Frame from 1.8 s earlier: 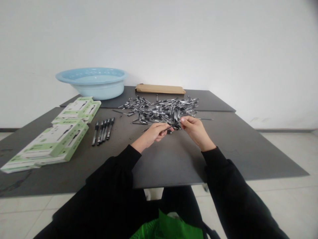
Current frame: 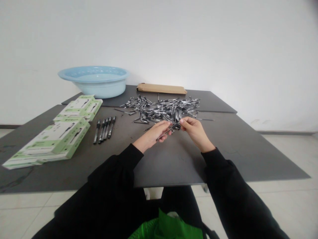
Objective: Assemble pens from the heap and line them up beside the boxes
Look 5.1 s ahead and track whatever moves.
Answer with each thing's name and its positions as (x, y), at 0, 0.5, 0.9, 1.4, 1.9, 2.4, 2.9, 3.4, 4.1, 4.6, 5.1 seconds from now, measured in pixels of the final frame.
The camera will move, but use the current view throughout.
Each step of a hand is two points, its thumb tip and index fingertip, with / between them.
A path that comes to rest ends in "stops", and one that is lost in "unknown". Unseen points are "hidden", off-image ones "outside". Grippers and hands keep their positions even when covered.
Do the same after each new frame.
black gel pen: (167, 132) (167, 133) (166, 132) (167, 133) (167, 133) (169, 133) (166, 133) (142, 108) (105, 110) (106, 115) (124, 116)
left hand: (172, 124)/(173, 126) (171, 123)/(173, 132) (173, 123)/(173, 132) (173, 125)/(173, 134) (172, 129)/(174, 136) (175, 129)/(176, 134) (173, 128)/(174, 134) (145, 107)/(148, 111) (108, 108)/(111, 112) (109, 110)/(112, 113) (127, 116)/(129, 121)
right hand: (180, 120)/(181, 126) (178, 121)/(179, 125) (179, 121)/(180, 126) (179, 121)/(181, 126) (179, 122)/(179, 125) (180, 120)/(181, 126) (179, 121)/(177, 124) (172, 116)/(170, 117) (134, 112)/(134, 113) unknown

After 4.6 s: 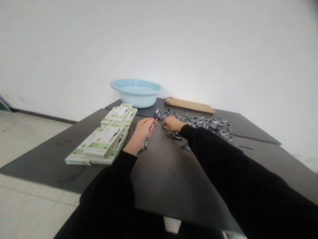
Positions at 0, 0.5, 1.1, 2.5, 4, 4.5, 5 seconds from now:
black gel pen: (151, 125) (173, 129) (208, 146) (207, 148) (142, 134) stops
clear pen cap: hidden (191, 121) (216, 136) (205, 143) hidden hidden hidden
left hand: (155, 120)/(156, 124) (171, 129)/(171, 134) (202, 147)/(199, 152) (199, 149)/(197, 154) (139, 132)/(137, 131) (140, 133)/(137, 136) (139, 134)/(135, 135)

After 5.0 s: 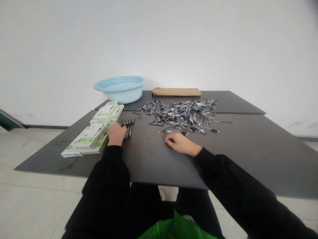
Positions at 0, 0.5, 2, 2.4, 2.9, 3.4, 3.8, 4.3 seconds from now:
right hand: (168, 142)/(166, 145) (168, 142)/(166, 145) (177, 132)/(174, 133) (177, 133)/(175, 133) (177, 133)/(176, 133) (178, 134)/(177, 134) (174, 131)/(172, 132) (175, 127)/(172, 124)

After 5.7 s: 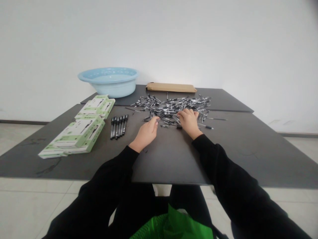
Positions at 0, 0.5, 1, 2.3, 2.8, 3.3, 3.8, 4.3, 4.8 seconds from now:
pen barrel with black grip: (157, 121) (160, 123) (163, 124) stops
thin ink refill: hidden (175, 115) (174, 118) (170, 122) stops
left hand: (157, 124)/(159, 120) (159, 127)/(162, 127) (162, 127)/(165, 127) (163, 129)/(166, 128) stops
right hand: (179, 115)/(177, 116) (177, 113)/(177, 118) (176, 111)/(172, 119) (170, 119)/(168, 124) (168, 119)/(168, 126) (168, 119)/(169, 127) (168, 119)/(169, 125) (168, 119)/(166, 123) (168, 119)/(166, 124)

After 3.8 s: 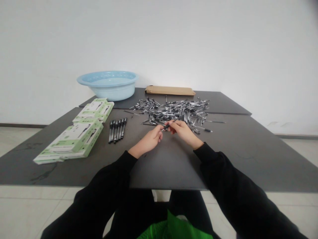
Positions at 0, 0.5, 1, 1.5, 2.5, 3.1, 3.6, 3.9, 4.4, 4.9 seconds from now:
pen barrel with black grip: (162, 129) (162, 129) (162, 129) (162, 129) (161, 124) (150, 114) (140, 106) (140, 107) (142, 108) (143, 109)
thin ink refill: (166, 126) (166, 126) (167, 126) (165, 125) (216, 113) (213, 113) (212, 113) (212, 113) hidden hidden
left hand: (162, 133)/(165, 133) (162, 133)/(166, 132) (162, 133)/(166, 132) (162, 133)/(166, 132) (161, 128)/(164, 127) (151, 116)/(153, 115) (140, 110)/(143, 110) (140, 111)/(143, 110) (142, 112)/(144, 109) (142, 113)/(145, 110)
right hand: (168, 122)/(168, 129) (168, 123)/(165, 127) (168, 123)/(165, 127) (167, 124)/(165, 127) (224, 116)/(221, 115) (224, 115)/(220, 115) (219, 117)/(216, 116) (221, 116)/(219, 116) (204, 118)/(201, 116) (176, 122)/(172, 120)

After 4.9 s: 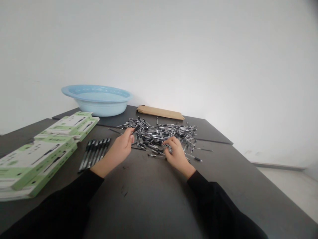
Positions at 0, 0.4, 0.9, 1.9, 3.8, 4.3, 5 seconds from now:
pen barrel with black grip: (134, 131) (133, 132) (135, 131) (135, 132) (136, 132) (146, 143) (156, 154)
small silver pen tip: hidden hidden hidden hidden (158, 119) (167, 133) (176, 148)
left hand: (133, 136)/(136, 133) (133, 136)/(137, 132) (132, 136)/(136, 132) (132, 136)/(136, 132) (132, 138)/(137, 132) (143, 149)/(149, 145) (153, 159)/(157, 157)
right hand: (168, 149)/(163, 146) (175, 125)/(171, 124) (160, 122)/(162, 123) (159, 126)/(159, 126) (160, 121)/(158, 122) (168, 134)/(166, 135) (177, 147)/(177, 149)

